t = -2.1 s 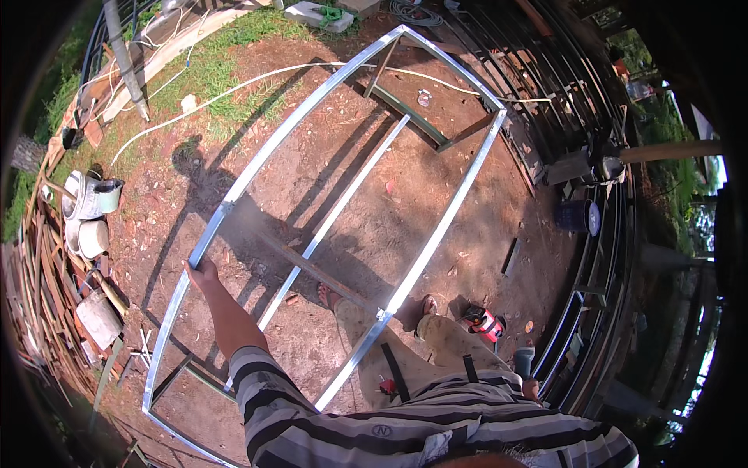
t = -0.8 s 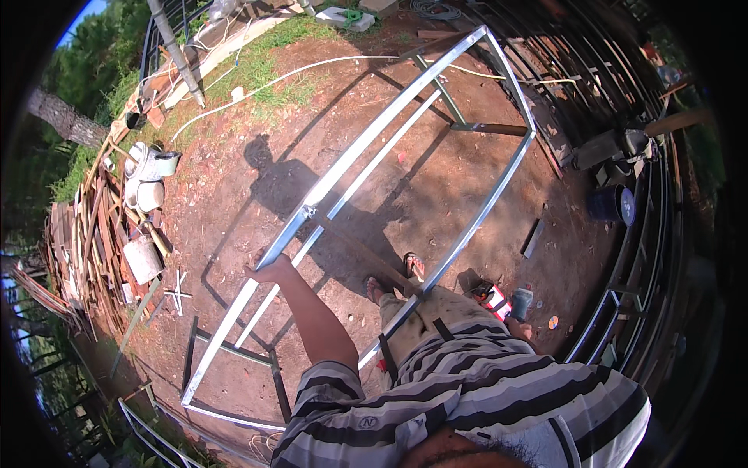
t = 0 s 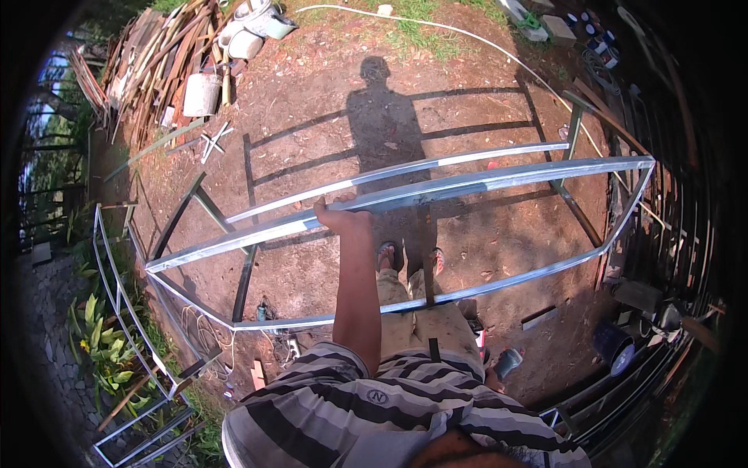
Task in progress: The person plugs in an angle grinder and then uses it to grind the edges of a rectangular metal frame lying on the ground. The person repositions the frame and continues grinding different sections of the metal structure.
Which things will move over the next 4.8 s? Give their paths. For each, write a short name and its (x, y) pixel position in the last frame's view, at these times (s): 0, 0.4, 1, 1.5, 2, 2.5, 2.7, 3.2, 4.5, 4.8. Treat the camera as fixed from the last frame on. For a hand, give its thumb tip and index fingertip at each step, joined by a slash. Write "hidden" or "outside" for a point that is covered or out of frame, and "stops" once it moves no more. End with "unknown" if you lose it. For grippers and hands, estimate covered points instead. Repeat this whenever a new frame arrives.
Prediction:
rectangular metal frame: (421, 199) (414, 195) (406, 177) (399, 179) (388, 195) (394, 240) (400, 249) (407, 246) (385, 195) (385, 195)
angle grinder with sanding disc: (507, 364) (509, 357) (488, 374) (480, 381) (472, 388) (465, 395) (444, 406) (423, 409) (473, 410) (499, 432)
left hand: (315, 202)/(331, 202) (317, 193)/(335, 194) (314, 157)/(329, 163) (321, 148)/(333, 154) (318, 167)/(331, 174) (318, 218)/(334, 223) (317, 228)/(335, 234) (322, 220)/(343, 227) (543, 266)/(535, 267) (600, 290)/(594, 290)
right hand: (487, 370)/(492, 381) (492, 351)/(501, 358) (486, 344)/(497, 353) (484, 346)/(497, 355) (481, 337)/(494, 343) (454, 386)/(466, 393) (428, 402)/(438, 411) (404, 402)/(403, 408) (465, 403)/(455, 410) (501, 420)/(487, 429)

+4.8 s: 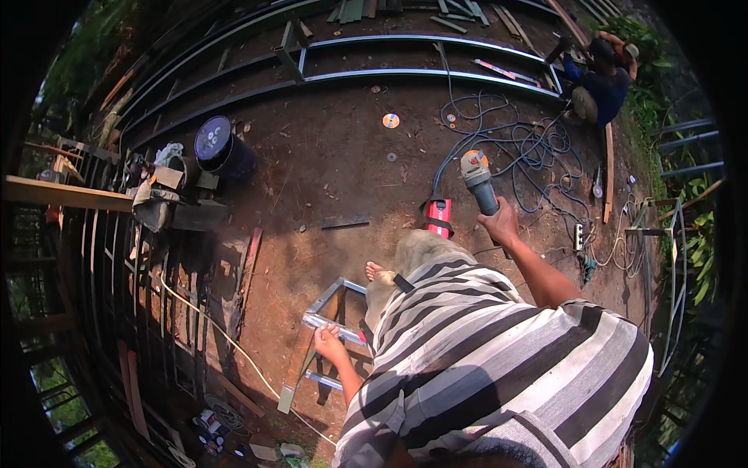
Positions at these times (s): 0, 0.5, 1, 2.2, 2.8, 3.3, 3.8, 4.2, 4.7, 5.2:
angle grinder with sanding disc: (480, 184) (422, 149) (546, 261) outside (513, 427) (565, 380) (567, 315) (552, 307) (542, 322) (551, 310)
left hand: (324, 325)/(328, 321) (282, 206)/(287, 209) (312, 134)/(315, 140) (343, 138)/(341, 144) (497, 301)/(491, 297) (550, 367)/(539, 371) (550, 320)/(542, 315) (534, 308)/(535, 296) (526, 316)/(532, 309) (540, 299)/(539, 293)
right hand: (483, 217)/(496, 202) (427, 189)/(445, 170) (503, 266)/(525, 281) outside (502, 405)/(502, 408) (560, 371)/(560, 364) (531, 323)/(525, 335) (527, 320)/(522, 329) (527, 334)/(521, 340) (528, 325)/(522, 331)

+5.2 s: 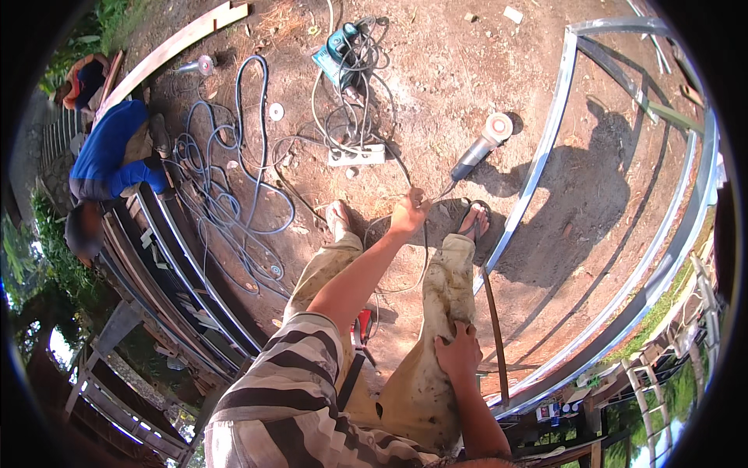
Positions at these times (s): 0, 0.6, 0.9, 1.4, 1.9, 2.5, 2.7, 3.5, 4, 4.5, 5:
teal electric drill: (340, 58) (340, 58) (343, 60) (363, 3) (320, 38) (283, 17) (291, 37) (303, 39) stops
left hand: (429, 201)/(419, 191) (335, 181)/(341, 178) (317, 174)/(323, 171) (329, 157)/(332, 153) (351, 156)/(354, 151) (322, 145)/(325, 141) (321, 152)/(326, 150) (314, 174)/(316, 174) (313, 178)/(316, 179) (300, 178)/(303, 178) (317, 185)/(322, 186)
right hand: (440, 341)/(460, 324) (344, 82)/(355, 55) (338, 70)/(348, 30) (338, 11)/outside (301, 67)/outside (294, 31)/(270, 7) (301, 42)/(281, 24) (329, 134)/(326, 128) (335, 173)/(335, 164) (341, 184)/(351, 177) (344, 153)/(359, 158)

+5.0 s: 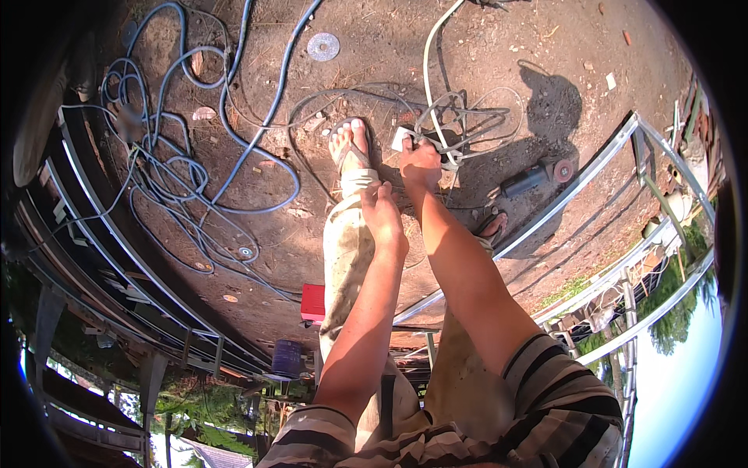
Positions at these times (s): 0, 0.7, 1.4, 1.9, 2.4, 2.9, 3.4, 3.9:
white power strip: (423, 149) (426, 165) (431, 203) (459, 274) (511, 257) (451, 254) (445, 236) hidden
black power cord with plug: (351, 91) (396, 116) (349, 106) (363, 65) (363, 65) (363, 65) (363, 65) (358, 73)
left hand: (383, 184)/(381, 182) (408, 149)/(402, 156) (391, 194)/(388, 195) (420, 257)/(415, 250) (480, 253)/(477, 254) (438, 250)/(420, 232) (440, 243)/(424, 227) (427, 239)/(418, 231)
right hand: (406, 138)/(419, 147) (420, 163)/(426, 169) (340, 182)/(349, 167) (547, 218)/(541, 212) (544, 257)/(523, 242) (526, 204)/(527, 193) (392, 109)/(395, 94) (315, 142)/(313, 133)

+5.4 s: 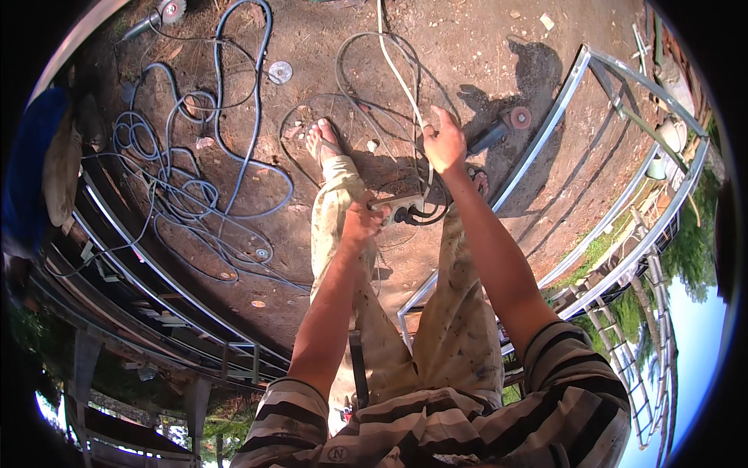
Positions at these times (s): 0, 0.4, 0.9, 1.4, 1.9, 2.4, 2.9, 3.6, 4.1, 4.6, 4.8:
angle grinder with sanding disc: (497, 132) (497, 132) (497, 132) (497, 132) (497, 132) (497, 132) (499, 134) (643, 340) (646, 371) (663, 355) (691, 327)
white power strip: (397, 205) (378, 216) (385, 229) (393, 221) (355, 210) (266, 161) (291, 127) (283, 163) stops
left hand: (389, 209)/(378, 201) (381, 223)/(366, 214) (379, 224)/(368, 227) (403, 238)/(389, 226) (351, 218)/(337, 213) (268, 162)/(247, 163) (308, 150)/(295, 140) (494, 316)/(484, 300) (465, 340)/(465, 335) (456, 313)/(438, 304) (484, 285)/(454, 273)
right hand: (422, 125)/(429, 111) (400, 177)/(414, 166) (444, 156)/(440, 150) (381, 155)/(386, 134) (537, 138)/(518, 125) (443, 180)/(452, 178) (487, 132)/(479, 137) (622, 357)/(629, 339) (638, 379)/(646, 363) (657, 367)/(664, 348) (683, 339)/(689, 321)

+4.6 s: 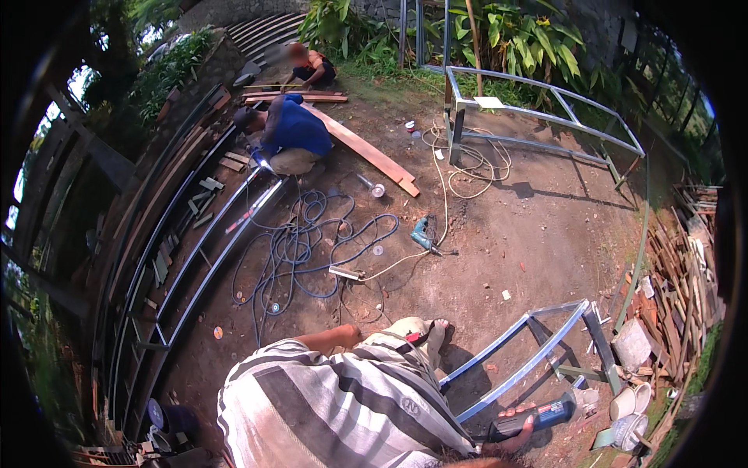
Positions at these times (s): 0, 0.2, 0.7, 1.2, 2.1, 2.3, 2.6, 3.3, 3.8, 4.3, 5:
angle grinder with sanding disc: (541, 417) (573, 357) (598, 180) (578, 129) (569, 166) (565, 160) (570, 166) (593, 175) (606, 200) (637, 176) (658, 147)
left hand: (364, 338)/(357, 338) (389, 307)/(380, 309) (423, 267)/(417, 270) (456, 238)/(447, 249) (551, 225)/(552, 225) (578, 226)/(579, 223) (611, 252)/(610, 244) (630, 229)/(627, 224) (624, 272)/(620, 279) (620, 222)/(608, 225) (625, 197)/(605, 210)
right hand: (532, 417)/(535, 403) (557, 384)/(558, 371) (603, 228)/(590, 223) (577, 159)/(570, 162) (550, 170)/(550, 176) (550, 171)/(550, 174) (553, 178)/(553, 180) (573, 184)/(574, 183) (584, 205)/(586, 204) (626, 189)/(613, 181) (615, 202)/(602, 205)

